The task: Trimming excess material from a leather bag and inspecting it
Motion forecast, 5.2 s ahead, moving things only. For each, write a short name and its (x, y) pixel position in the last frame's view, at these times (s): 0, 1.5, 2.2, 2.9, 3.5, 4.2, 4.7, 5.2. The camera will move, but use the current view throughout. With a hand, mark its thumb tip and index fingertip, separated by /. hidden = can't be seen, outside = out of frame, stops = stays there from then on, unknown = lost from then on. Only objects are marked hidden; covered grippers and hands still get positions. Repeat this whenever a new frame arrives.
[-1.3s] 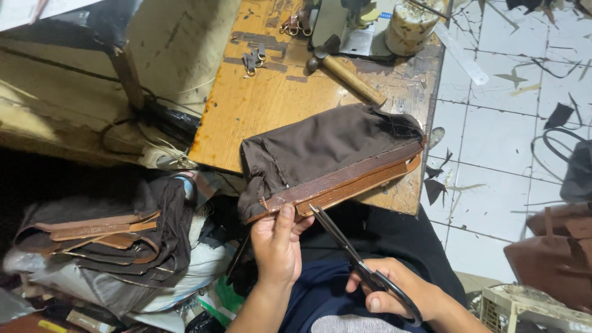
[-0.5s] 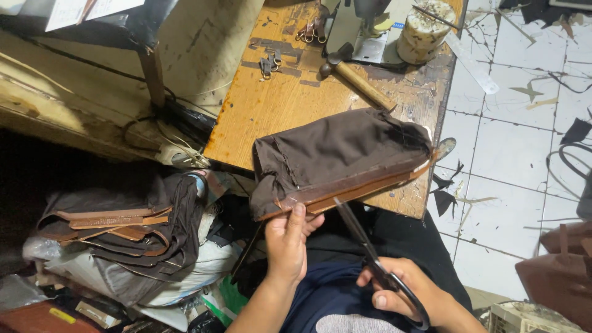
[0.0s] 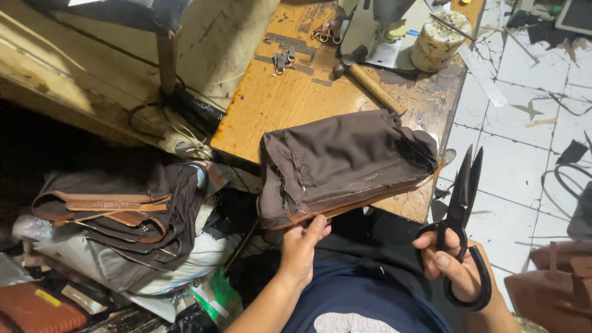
brown leather-trimmed bag: (346, 167) (294, 161) (346, 274) (328, 263) (249, 222) (270, 227) (285, 229) (283, 249)
black-handled scissors: (458, 222) (418, 167) (387, 153) stops
left hand: (321, 218)/(322, 210) (230, 187)/(227, 171) (312, 267)/(323, 257) (316, 282)/(324, 251) (232, 254)/(225, 233) (261, 233)/(250, 210) (249, 244)/(199, 230) (239, 255)/(246, 252)
right hand: (438, 255)/(438, 254) (413, 186)/(433, 182) (395, 177)/(415, 166) (361, 256)/(352, 249) outside/(252, 252) (281, 262)/(268, 237) (332, 224)/(315, 205) (314, 245)/(293, 228)

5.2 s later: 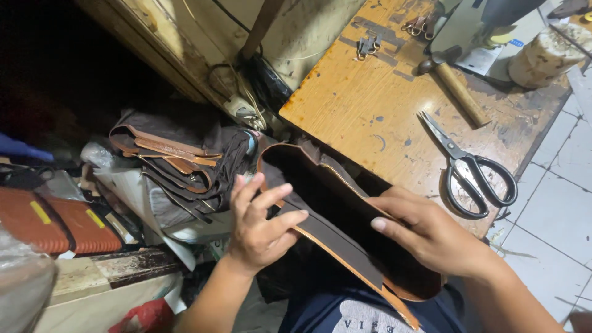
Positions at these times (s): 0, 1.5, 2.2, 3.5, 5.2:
brown leather-trimmed bag: (342, 222) (302, 230) (312, 231) (387, 130) (443, 140)
black-handled scissors: (462, 160) (462, 160) (462, 160) hidden (560, 262)
left hand: (296, 217)/(305, 216) (261, 220)/(251, 217) (266, 230)/(253, 216) (351, 152)/(340, 111) (386, 287)/(382, 306)
right hand: (378, 225)/(357, 205) (374, 220)/(386, 212) (381, 214)/(386, 209) (512, 225)/(517, 223) (487, 260)/(500, 255)

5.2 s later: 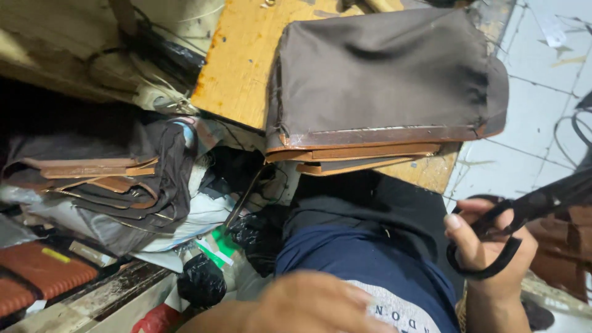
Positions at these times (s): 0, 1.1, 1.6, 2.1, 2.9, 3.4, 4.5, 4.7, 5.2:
black-handled scissors: (523, 211) (367, 218) stops
left hand: (337, 320)/(343, 326) (297, 158)/(308, 163) (322, 165)/(326, 165) (324, 165)/(326, 167) stops
right hand: (450, 216)/(462, 205) (390, 246)/(350, 249) (387, 248)/(351, 252) (385, 246)/(350, 250) (385, 241)/(351, 253) (387, 240)/(353, 253) (393, 247)/(354, 254) (392, 246)/(356, 255) (387, 241)/(355, 253)

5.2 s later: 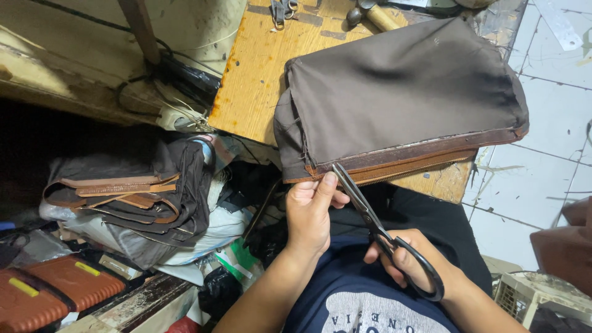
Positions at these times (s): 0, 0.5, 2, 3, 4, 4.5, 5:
left hand: (332, 175)/(339, 180) (343, 178)/(352, 189) (340, 177)/(348, 188) (338, 179)/(345, 188) (339, 175)/(349, 197) stops
right hand: (399, 250)/(369, 263) (415, 260)/(373, 260) (407, 263)/(372, 264) (406, 258)/(375, 267) (390, 263)/(369, 255) (392, 259)/(371, 257) (403, 263)/(370, 256)

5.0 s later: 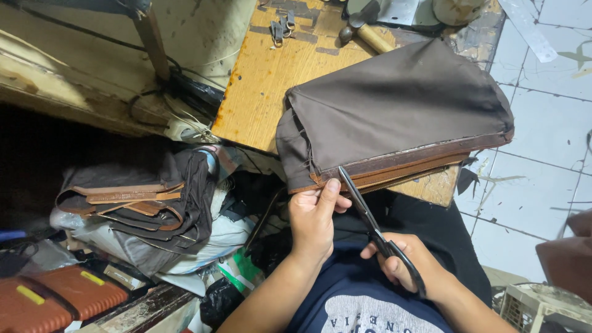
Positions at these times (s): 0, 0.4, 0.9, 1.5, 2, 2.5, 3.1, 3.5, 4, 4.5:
black-handled scissors: (379, 235) (390, 226) (387, 228) (378, 238) stops
right hand: (392, 261)/(364, 257) (410, 254)/(369, 252) (407, 254)/(368, 256) (398, 260)/(368, 268) (389, 261)/(365, 264) (391, 261)/(366, 264) (394, 257)/(368, 265) (387, 259)/(365, 260) (388, 259)/(364, 259) (383, 257)/(367, 261)

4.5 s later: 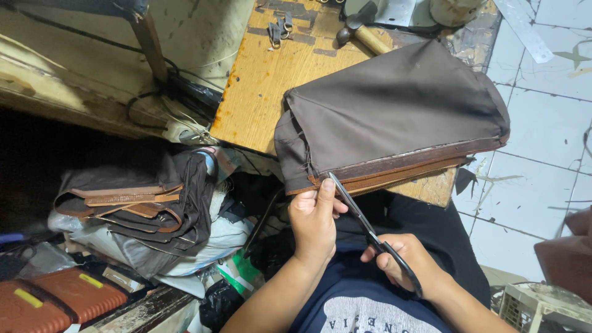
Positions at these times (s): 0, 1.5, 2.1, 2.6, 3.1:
brown leather-trimmed bag: (392, 119) (356, 133) (355, 132) (354, 132) (362, 128)
black-handled scissors: (375, 238) (516, 104) (479, 75) (452, 60) (452, 60)
left hand: (328, 181)/(340, 206) (301, 202)/(318, 213) (302, 206)/(318, 211) (306, 206)/(320, 226) (318, 221)/(326, 220)
right hand: (380, 258)/(365, 262) (498, 130)/(506, 127) (485, 97)/(507, 100) (487, 40)/(492, 35) unknown

